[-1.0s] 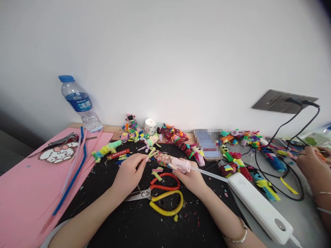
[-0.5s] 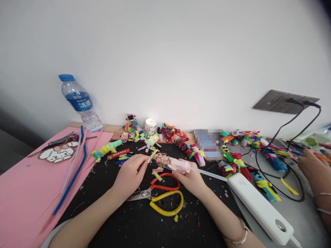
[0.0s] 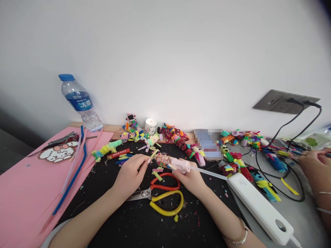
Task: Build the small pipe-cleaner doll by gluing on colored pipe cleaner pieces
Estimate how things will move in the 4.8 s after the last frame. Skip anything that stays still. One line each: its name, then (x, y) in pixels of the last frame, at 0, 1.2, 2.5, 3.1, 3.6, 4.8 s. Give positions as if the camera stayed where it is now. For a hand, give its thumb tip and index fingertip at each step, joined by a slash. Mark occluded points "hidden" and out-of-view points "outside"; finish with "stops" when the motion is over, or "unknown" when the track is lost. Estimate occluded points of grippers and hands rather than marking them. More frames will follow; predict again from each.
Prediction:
pink hot glue gun: (175, 163) (176, 162) (178, 160) (176, 157) (174, 158) (173, 153)
yellow-green pipe cleaner piece: (153, 155) (153, 155) (153, 153) (154, 154) (158, 161) (164, 171)
left hand: (147, 160)/(151, 161) (147, 160)/(151, 161) (146, 159)/(149, 161) (148, 160)/(150, 161) (153, 164)/(154, 168) (159, 172)/(160, 176)
right hand: (174, 169)/(176, 172) (174, 167)/(172, 168) (176, 165)/(173, 164) (180, 163)/(178, 154) (187, 166)/(180, 153) (171, 169)/(166, 169)

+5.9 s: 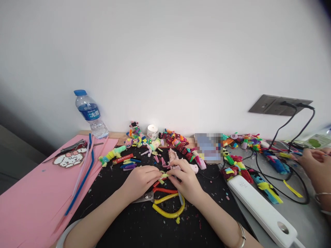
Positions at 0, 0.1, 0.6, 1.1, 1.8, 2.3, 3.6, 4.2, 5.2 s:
yellow-green pipe cleaner piece: (164, 176) (164, 177) hidden hidden (162, 173) (163, 167) (163, 172) (162, 173) (162, 170)

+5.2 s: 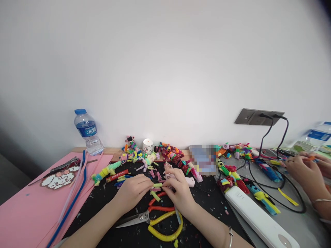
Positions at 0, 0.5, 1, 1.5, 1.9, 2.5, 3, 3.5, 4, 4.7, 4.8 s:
left hand: (152, 185)/(155, 187) (151, 182)/(153, 183) (150, 182)/(154, 183) (155, 189)/(158, 189) (155, 190)/(160, 192) (155, 188)/(158, 188) (152, 183)/(155, 185) (147, 185)/(152, 185) (141, 174)/(148, 169) (147, 178)/(150, 178) (146, 177)/(149, 178)
right hand: (165, 184)/(164, 188) (170, 180)/(165, 181) (169, 182)/(164, 180) (163, 187)/(160, 189) (164, 187)/(159, 191) (164, 186)/(161, 189) (167, 183)/(162, 181) (170, 180)/(164, 180) stops

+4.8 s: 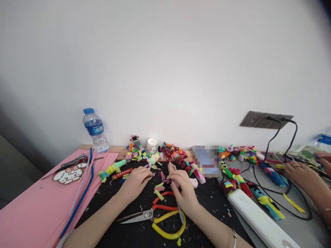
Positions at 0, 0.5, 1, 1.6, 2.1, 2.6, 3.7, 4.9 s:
pink pipe cleaner piece: (154, 174) (160, 180) (162, 186) (162, 187) (163, 189) (164, 192) (165, 190) (164, 187)
left hand: (150, 176)/(153, 178) (154, 180)/(158, 178) (160, 186)/(162, 184) (161, 186)/(163, 186) (160, 188)/(163, 195) (161, 190)/(164, 196) (159, 189)/(164, 194) (161, 188)/(160, 197)
right hand: (173, 181)/(168, 180) (170, 184)/(165, 181) (167, 188)/(162, 190) (168, 187)/(164, 189) (169, 187)/(165, 190) (170, 186)/(167, 190) (170, 187)/(167, 191) (169, 187)/(166, 188)

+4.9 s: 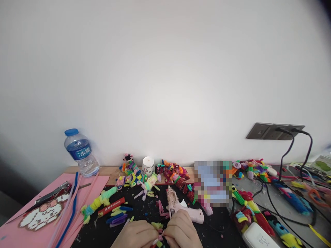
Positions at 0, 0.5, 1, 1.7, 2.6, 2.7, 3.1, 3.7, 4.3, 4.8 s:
pink pipe cleaner piece: (161, 238) (161, 235) (161, 235) (160, 225) (156, 213) (157, 214) (155, 211) (155, 212) (160, 239) (151, 207)
right hand: (166, 237)/(163, 236) (167, 232)/(164, 233) (169, 231)/(164, 232) (178, 225)/(170, 224) (203, 179)/(214, 173) (203, 179)/(214, 174) (206, 183)/(205, 176) (196, 202)/(193, 206) (196, 215)/(174, 204) (197, 205)/(191, 195)

